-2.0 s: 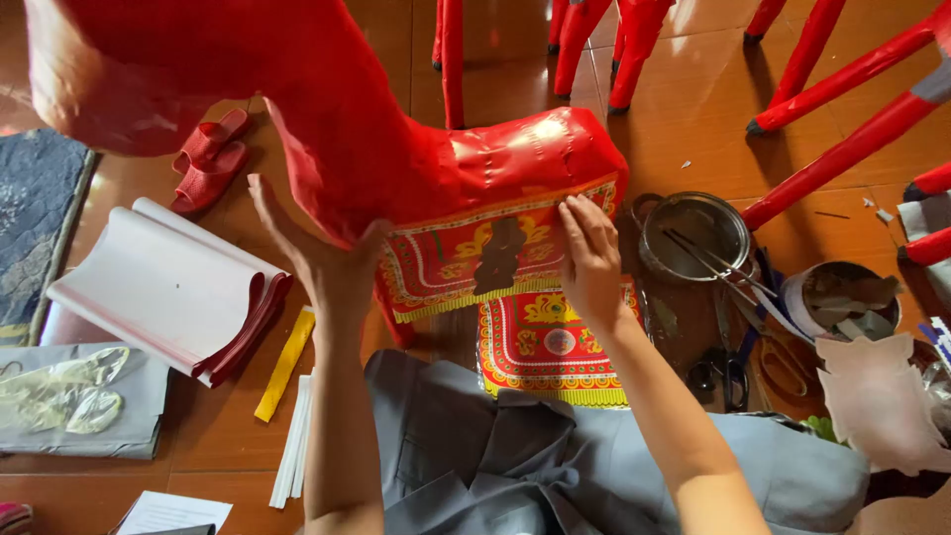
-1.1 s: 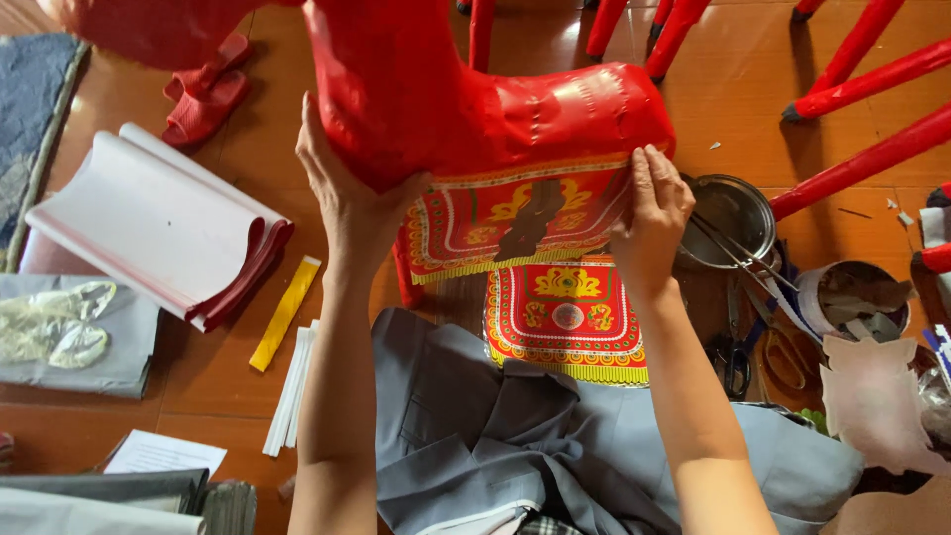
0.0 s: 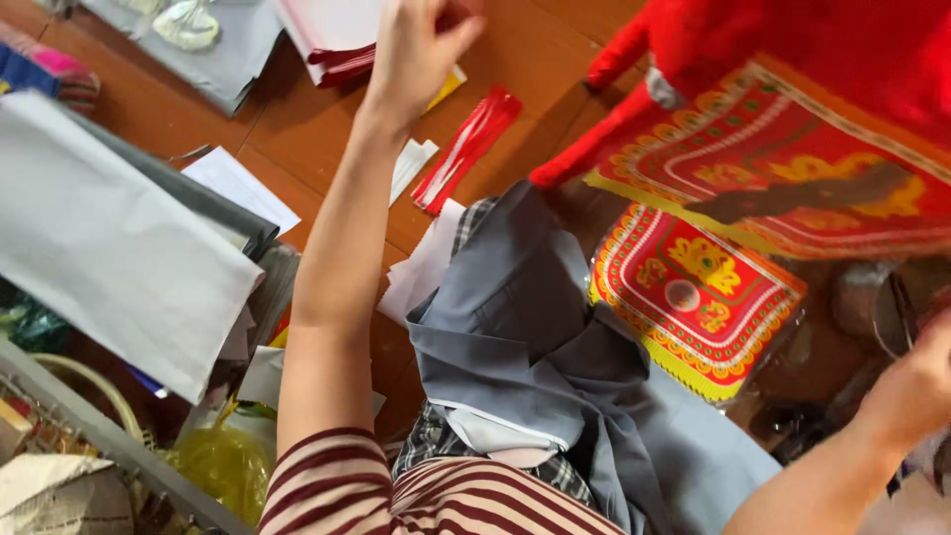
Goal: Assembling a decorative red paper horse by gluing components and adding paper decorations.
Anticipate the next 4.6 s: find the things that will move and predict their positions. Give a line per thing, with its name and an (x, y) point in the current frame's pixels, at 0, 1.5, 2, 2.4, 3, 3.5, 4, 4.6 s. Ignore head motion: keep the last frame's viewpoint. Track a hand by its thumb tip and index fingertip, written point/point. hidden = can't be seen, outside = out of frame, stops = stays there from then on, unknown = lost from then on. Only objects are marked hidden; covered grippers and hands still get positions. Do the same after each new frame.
red paper horse with saddle cloth: (832, 74) (832, 74) (832, 74) (832, 74) outside outside (831, 13) (831, 13)
thin white paper streamers: hidden (435, 121) (934, 220) outside hidden hidden hidden hidden
right hand: (905, 328)/(902, 325) (698, 366)/(698, 357) outside unknown

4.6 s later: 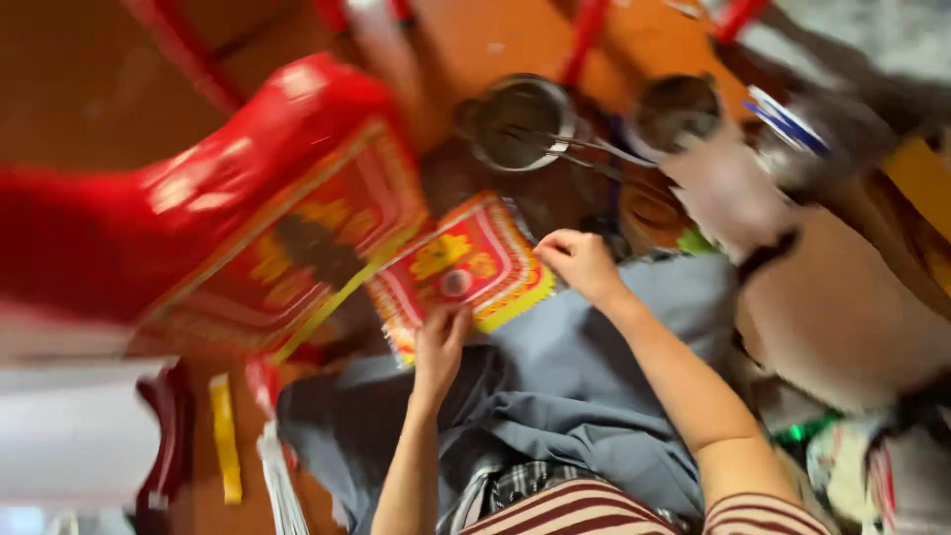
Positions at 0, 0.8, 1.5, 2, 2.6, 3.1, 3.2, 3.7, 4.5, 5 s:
red paper horse with saddle cloth: (193, 223) (193, 223) (193, 223) (193, 223) (193, 223) (193, 223) (193, 223) (193, 223) (168, 218) (121, 247)
dragon paper cutout: hidden hidden hidden hidden (485, 157) (343, 279) (281, 326) outside outside outside
left hand: (461, 311)/(461, 306) (495, 287)/(491, 303) (491, 287)/(495, 303) (495, 291)/(497, 300) (496, 297)/(498, 300) (326, 293)/(318, 294) (284, 320)/(273, 324) outside outside outside
right hand: (539, 253)/(537, 251) (657, 96)/(647, 105) (662, 86)/(668, 95) (590, 79)/(592, 82) (486, 152)/(489, 152) (370, 251)/(367, 238) (319, 317)/(276, 270) outside outside outside

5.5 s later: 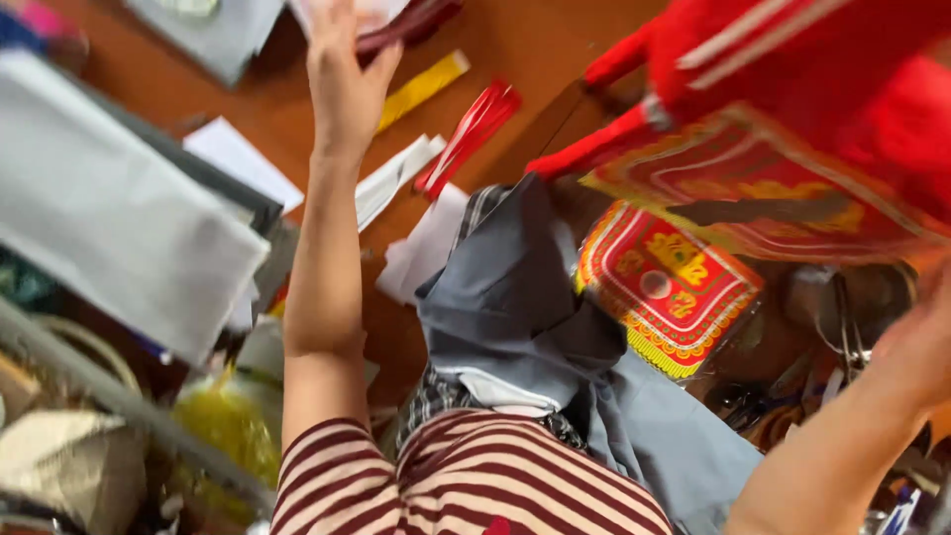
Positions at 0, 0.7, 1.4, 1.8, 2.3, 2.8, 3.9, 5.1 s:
yellow cut paper mane: (421, 89) (421, 89) (587, 204) (622, 258) (625, 275) (643, 241) (662, 257) (716, 339)
folded yellow paper strip: hidden hidden hidden hidden hidden hidden (638, 245) (324, 182)
left hand: (395, 41)/(382, 23) (410, 110)/(403, 74) (569, 253)/(599, 217) (653, 329)/(671, 261) (677, 303)/(670, 262) (691, 289)/(692, 258) (680, 246)/(708, 243) (311, 155)/(323, 167)
right hand: outside (781, 371)/(777, 365) (604, 223)/(625, 221) (708, 272)/(718, 275) (692, 280)/(709, 285) (707, 282)/(721, 272) (732, 275)/(736, 276) (743, 327)/(784, 314)

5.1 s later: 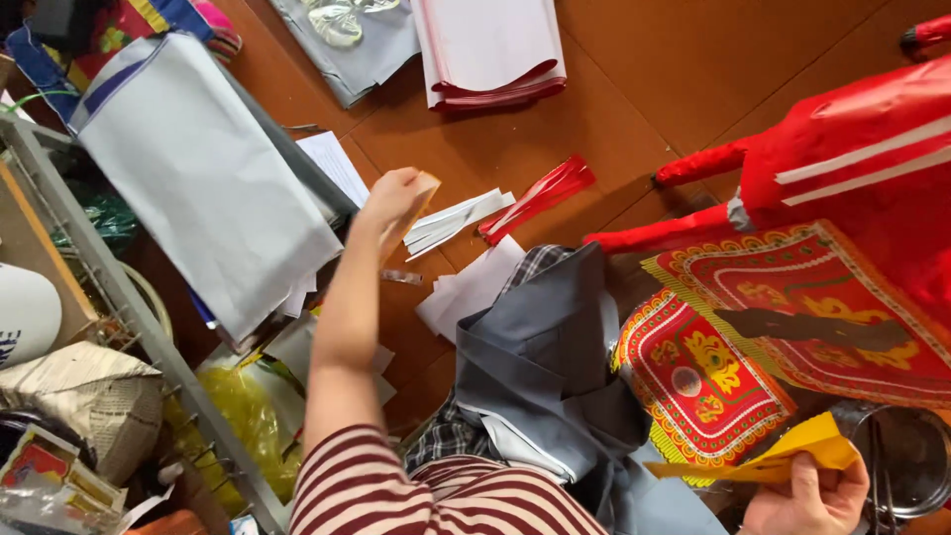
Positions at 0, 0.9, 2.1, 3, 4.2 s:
yellow cut paper mane: (773, 458) (806, 452) (704, 394) (710, 392) (716, 387)
thin glue brush: hidden hidden (844, 462) (735, 440) (683, 467)
left hand: (417, 184)/(424, 198) (752, 457)/(817, 411) (666, 424)/(669, 405) (666, 418)/(664, 398) (673, 411)/(675, 399)
right hand: (802, 453)/(848, 450) (823, 450)/(834, 458) (804, 483)/(817, 475) (720, 489)/(723, 465) (679, 525)/(674, 506)

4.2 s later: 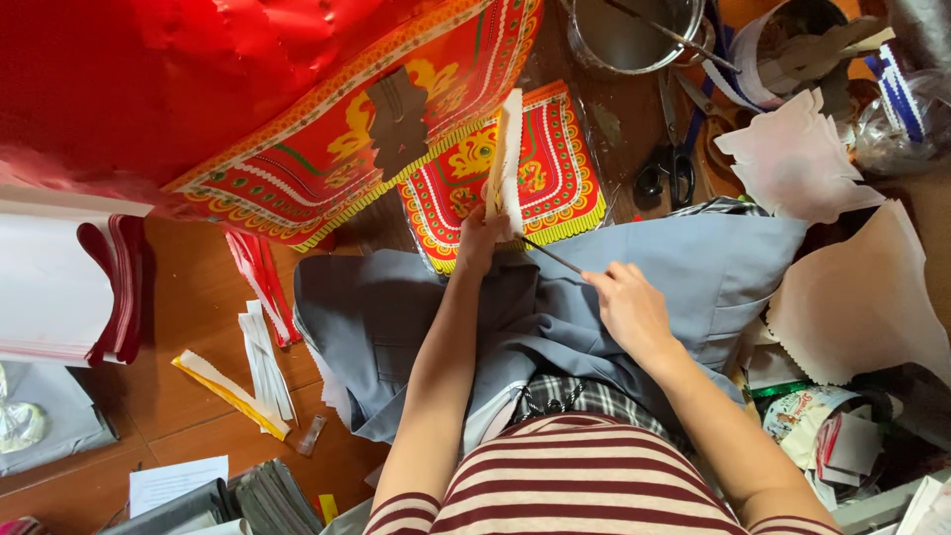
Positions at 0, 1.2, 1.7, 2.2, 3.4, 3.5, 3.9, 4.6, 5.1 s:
yellow cut paper mane: (505, 163) (514, 173) (510, 171) (509, 169) (541, 140) (542, 137) (523, 155) (537, 158) (532, 190)
thin glue brush: (553, 256) (533, 149) (561, 118) (536, 201) (597, 255) (611, 248) (672, 46) hidden hidden
left hand: (514, 221)/(506, 208) (516, 212)/(516, 218) (531, 208)/(532, 215) (523, 212)/(517, 191) (528, 188)/(512, 168) (530, 184)/(511, 165) (515, 200)/(515, 175) (455, 212)/(474, 202) (392, 259)/(375, 243)
right hand: (601, 287)/(583, 282) (566, 183)/(558, 177) (575, 161)/(577, 140) (572, 234)/(562, 221) (640, 296)/(624, 282) (652, 288)/(638, 273) (686, 90)/(682, 69) (623, 177)/(612, 158) (725, 152)/(738, 131)

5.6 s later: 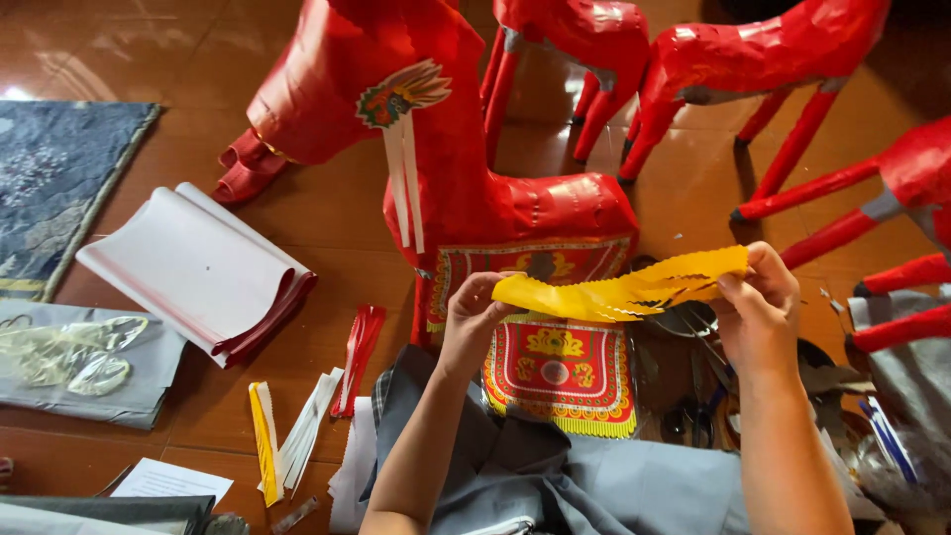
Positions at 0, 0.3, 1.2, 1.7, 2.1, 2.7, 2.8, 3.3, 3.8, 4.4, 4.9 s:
yellow cut paper mane: (621, 290) (617, 262) (485, 197) outside outside outside outside outside (454, 14) stops
left hand: (509, 301)/(507, 284) (501, 291)/(506, 273) (365, 229)/(354, 218) (295, 21)/outside outside outside stops
right hand: (722, 278)/(739, 274) (718, 256)/(732, 260) (616, 169)/(623, 130) outside outside outside outside (587, 32)/(585, 11) (522, 106)/(515, 95) (487, 124)/(483, 111) (487, 131)/(480, 121)

